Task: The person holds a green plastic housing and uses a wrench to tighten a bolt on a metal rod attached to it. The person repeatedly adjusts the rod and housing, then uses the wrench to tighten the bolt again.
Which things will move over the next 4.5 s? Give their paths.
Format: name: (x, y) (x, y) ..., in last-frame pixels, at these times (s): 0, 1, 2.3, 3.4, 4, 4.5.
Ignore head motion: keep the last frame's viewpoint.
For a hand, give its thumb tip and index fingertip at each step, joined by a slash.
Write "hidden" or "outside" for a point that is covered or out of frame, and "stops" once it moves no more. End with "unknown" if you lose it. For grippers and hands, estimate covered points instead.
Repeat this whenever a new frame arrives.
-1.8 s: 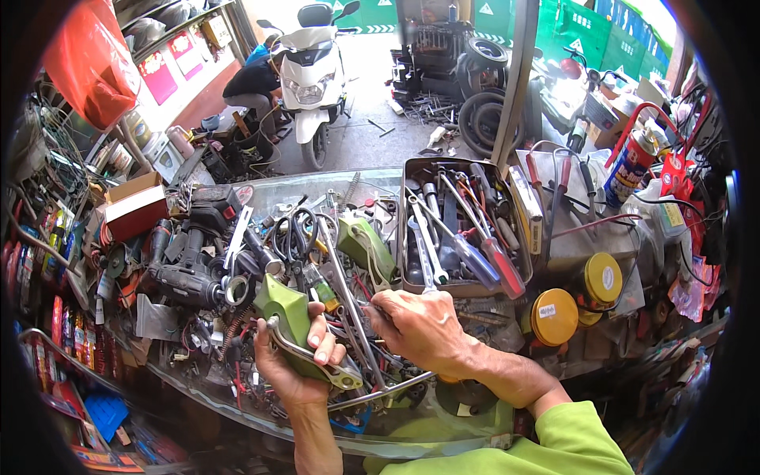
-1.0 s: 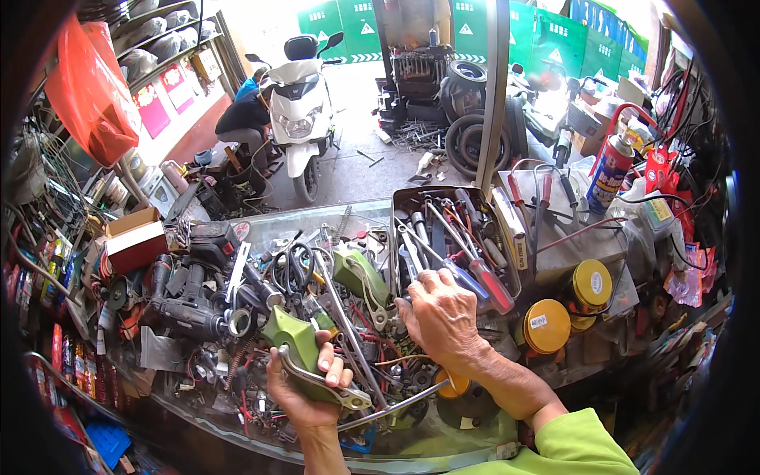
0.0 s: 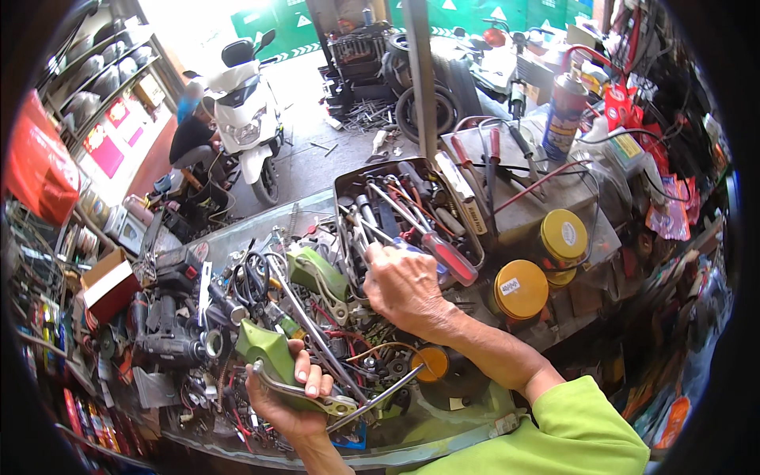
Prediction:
green plastic housing with metal bracket: (273, 362) (271, 362) (261, 369) (266, 368) (239, 380) (240, 385)
slim ring wrench: hidden hidden (298, 352) (319, 340) (306, 322) (309, 386)
large open-end wrench: (363, 247) (328, 288) (306, 350) (374, 264) stops
left hand: (243, 368)/(294, 341) (239, 366)/(291, 338) (233, 380)/(271, 341) (247, 374)/(287, 343) (265, 378)/(251, 350) (286, 375)/(248, 354)
right hand: (372, 276)/(378, 262) (360, 303)/(347, 279) (341, 361)/(308, 325) (349, 350)/(342, 334) (337, 333)/(321, 323) (334, 392)/(315, 392)

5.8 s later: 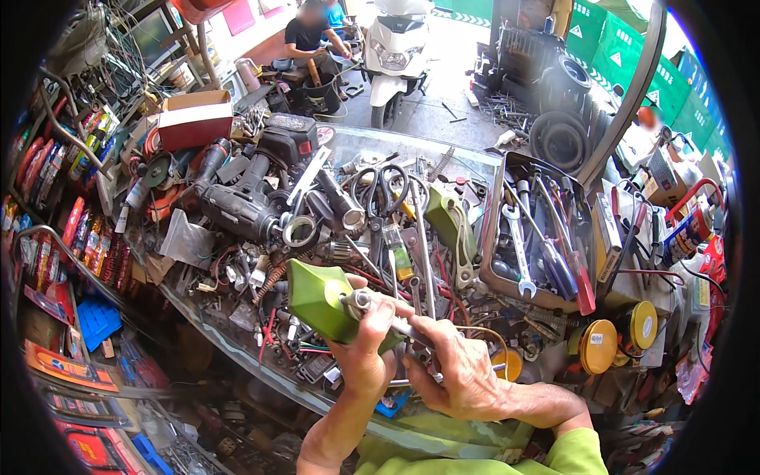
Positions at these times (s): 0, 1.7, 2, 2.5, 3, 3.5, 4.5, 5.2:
green plastic housing with metal bracket: (331, 305) (353, 299) (356, 295) (364, 297) (385, 277) (429, 231) (449, 221) (441, 223)
slim ring wrench: (401, 327) (394, 315) (403, 307) (412, 308) (435, 285) (479, 268) (491, 250) (486, 250)
left hand: (381, 308)/(360, 274) (369, 299)/(378, 274) (395, 305)/(396, 280) (407, 304)/(407, 291) (424, 274)/(427, 271) (492, 245)/(462, 220) (520, 245)/(487, 220) (494, 235)/(480, 227)
right hand: (411, 363)/(416, 312) (405, 342)/(432, 313) (416, 331)/(442, 307) (425, 324)/(456, 302) (441, 304)/(467, 295) (478, 275)/(489, 269) (512, 261)/(507, 267) (505, 263)/(500, 263)

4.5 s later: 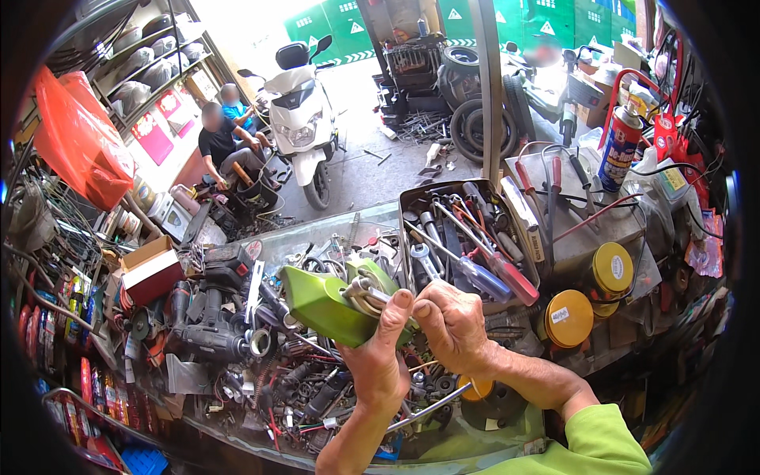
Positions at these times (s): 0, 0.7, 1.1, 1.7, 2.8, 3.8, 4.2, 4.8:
green plastic housing with metal bracket: (334, 308) (336, 307) (334, 306) (337, 304) (334, 308) (330, 286) (334, 288) (340, 286)
slim ring wrench: (392, 306) (388, 307) (389, 307) (396, 299) (400, 310) (391, 298) (420, 289) (402, 300)
left hand: (404, 297)/(371, 287) (384, 296)/(373, 292) (385, 295)/(374, 291) (407, 293)/(374, 283) (392, 307)/(382, 297) (343, 288)/(355, 279) (318, 281)/(366, 288) (324, 271)/(360, 285)
right hand: (410, 309)/(419, 310) (406, 312)/(411, 310) (404, 314)/(413, 313) (419, 295)/(423, 311) (421, 306)/(418, 317) (408, 312)/(412, 333) (431, 306)/(430, 338) (412, 312)/(423, 326)

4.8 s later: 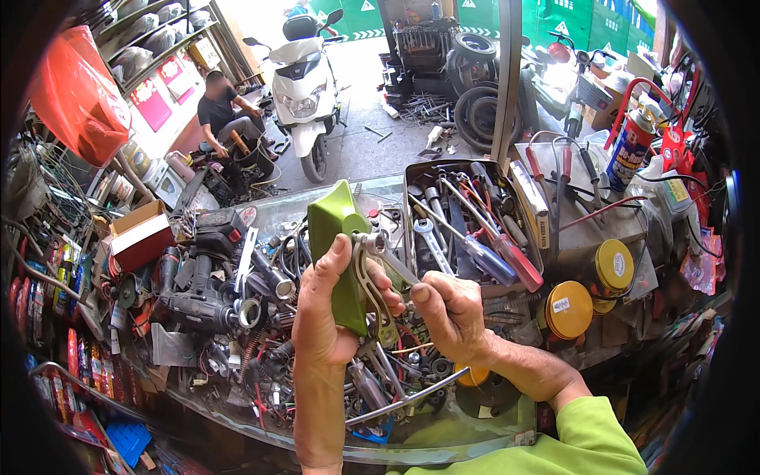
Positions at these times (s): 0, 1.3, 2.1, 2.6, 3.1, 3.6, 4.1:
green plastic housing with metal bracket: (342, 253) (360, 251) (355, 251) (353, 242) (353, 244) (353, 245) (353, 234)
slim ring wrench: (406, 273) (419, 249) (405, 248) (412, 249) stops
left hand: (327, 235)/(364, 254) (411, 260)/(412, 249) (404, 254)/(397, 248) (406, 258)/(415, 249) (415, 263)/(416, 265) (416, 264)/(416, 268) (400, 248)/(398, 250)
right hand: (417, 287)/(425, 303) (428, 261)/(441, 275) (419, 266)/(427, 276) (423, 273)/(430, 274) (425, 275)/(432, 276) (425, 278)/(430, 278) (426, 269)/(418, 284)

